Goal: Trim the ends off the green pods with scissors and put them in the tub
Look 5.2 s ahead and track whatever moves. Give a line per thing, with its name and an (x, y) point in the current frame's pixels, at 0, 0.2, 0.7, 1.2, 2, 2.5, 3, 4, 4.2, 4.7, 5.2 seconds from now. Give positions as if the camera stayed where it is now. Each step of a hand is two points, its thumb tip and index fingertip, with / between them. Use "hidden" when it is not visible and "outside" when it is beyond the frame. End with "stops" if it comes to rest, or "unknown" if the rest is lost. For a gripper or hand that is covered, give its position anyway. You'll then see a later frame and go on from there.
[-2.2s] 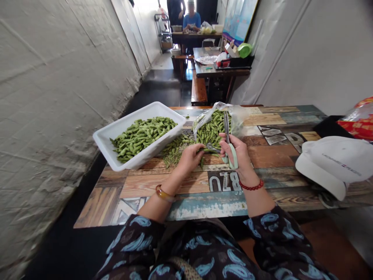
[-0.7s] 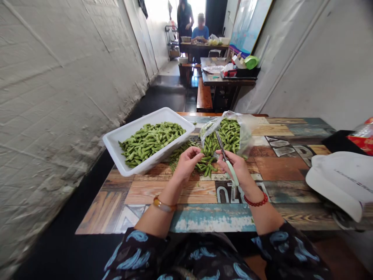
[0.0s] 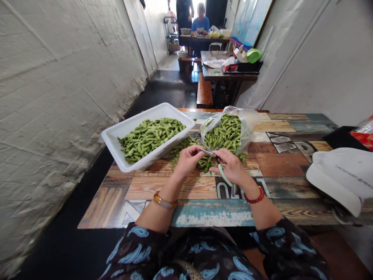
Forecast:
left hand: (207, 152)/(206, 152) (210, 155)/(210, 155) (211, 156)/(210, 157) (210, 156)/(208, 158) (204, 150)/(201, 147) (209, 153)/(208, 152) (209, 153)/(207, 154) (201, 160)/(201, 161) (204, 152)/(201, 155) (205, 152)/(204, 155) (209, 155)/(210, 158)
right hand: (210, 169)/(210, 154) (210, 169)/(210, 154) (209, 170)/(209, 156) (211, 169)/(210, 157) (209, 167)/(211, 152) (210, 167)/(210, 152) (211, 166)/(211, 153) (214, 160)/(215, 149) (214, 161)/(215, 149) (209, 170)/(210, 153) (208, 172)/(208, 154)

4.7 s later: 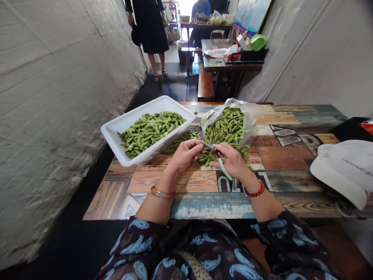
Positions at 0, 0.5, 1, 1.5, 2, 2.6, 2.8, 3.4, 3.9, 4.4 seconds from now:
scissors with pale green handles: (217, 154) (216, 155) (217, 155) (223, 152) (218, 154) (217, 155) (217, 155) (218, 154) (226, 152) (226, 154)
handful of green pods: (198, 149) (200, 150) (199, 149) (199, 146) (198, 147) (200, 149) (200, 148) (200, 149) (195, 151) (209, 156)
left hand: (205, 146)/(204, 149) (209, 149)/(210, 152) (209, 150)/(209, 152) (204, 144)/(201, 144) (203, 144)/(202, 144) (209, 148)/(207, 148) (208, 148)/(207, 148) (209, 149)/(207, 149) (202, 144)/(201, 145) (215, 161)/(217, 160)
right hand: (210, 164)/(210, 147) (209, 166)/(209, 148) (211, 163)/(210, 149) (213, 156)/(215, 143) (210, 162)/(210, 145) (210, 162)/(210, 146) (210, 162)/(210, 146) (211, 162)/(211, 147) (215, 154)/(217, 142) (215, 154)/(216, 142)

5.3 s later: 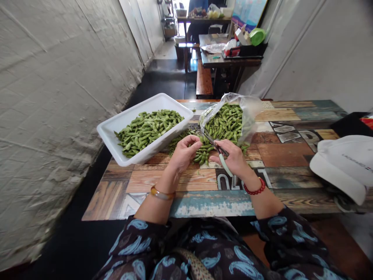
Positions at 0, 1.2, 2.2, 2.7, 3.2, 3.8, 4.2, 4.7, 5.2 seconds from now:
left hand: (204, 143)/(199, 144) (205, 147)/(207, 146) (198, 139)/(197, 138) (197, 144)/(206, 141) (203, 142)/(203, 139) (197, 137)/(193, 139) (202, 143)/(201, 142) (206, 146)/(204, 146) (196, 141)/(195, 140)

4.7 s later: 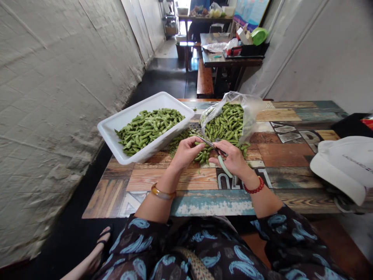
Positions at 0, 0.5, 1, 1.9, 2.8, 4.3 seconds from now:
handful of green pods: (198, 144) (191, 147) (201, 154) (198, 146) stops
left hand: (207, 145)/(205, 145) (197, 139)/(196, 139) (208, 158)/(205, 156) (208, 146)/(205, 148) (208, 146)/(204, 151) (200, 143)/(197, 140)
right hand: (208, 161)/(210, 147) (213, 152)/(214, 142) (216, 154)/(216, 141) (211, 157)/(213, 142) (210, 161)/(210, 149) (208, 161)/(211, 146)

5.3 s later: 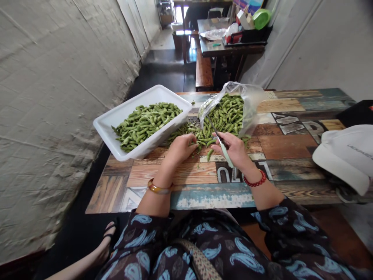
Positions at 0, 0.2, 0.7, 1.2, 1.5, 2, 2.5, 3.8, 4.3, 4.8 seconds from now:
scissors with pale green handles: (223, 146) (223, 146) (219, 146) (216, 146) (214, 147) (215, 147) (217, 145) (214, 144) (222, 145) (222, 145)
handful of green pods: (192, 143) (192, 144) (192, 139) (194, 140) (196, 142) (196, 142) (191, 141) (197, 146) (194, 148) (149, 99)
left hand: (199, 146)/(197, 145) (195, 148)/(196, 147) (201, 139)/(199, 136) (204, 141)/(202, 143) (205, 144)/(206, 143) (205, 143)/(203, 145) (199, 135)/(194, 133) (207, 138)/(205, 140) (203, 135)/(203, 139) (158, 92)/(160, 93)
right hand: (211, 146)/(211, 135) (211, 146)/(211, 135) (208, 153)/(210, 138) (207, 158)/(208, 140) (207, 159)/(206, 141) (208, 155)/(208, 144) (208, 152)/(209, 138) (208, 154)/(207, 141) (211, 145)/(212, 135) (211, 146)/(212, 135)

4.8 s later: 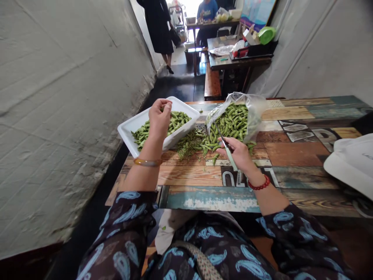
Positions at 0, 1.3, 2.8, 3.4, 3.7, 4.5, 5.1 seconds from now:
scissors with pale green handles: (227, 149) (231, 147) (233, 145) (227, 147) (227, 146) stops
small bunch of green pods: hidden hidden (207, 143) (203, 140) (200, 141) (201, 147) (198, 144)
left hand: (172, 103)/(173, 103) (192, 127)/(195, 128) (215, 146)/(211, 144) (205, 139)/(209, 141) (202, 137)/(207, 141) (202, 149)/(204, 150) (208, 148)/(203, 147)
right hand: (216, 150)/(218, 140) (221, 146)/(222, 137) (222, 145)/(223, 135) (217, 151)/(218, 140) (218, 151)/(218, 140) (222, 147)/(223, 136) (220, 148)/(221, 138)

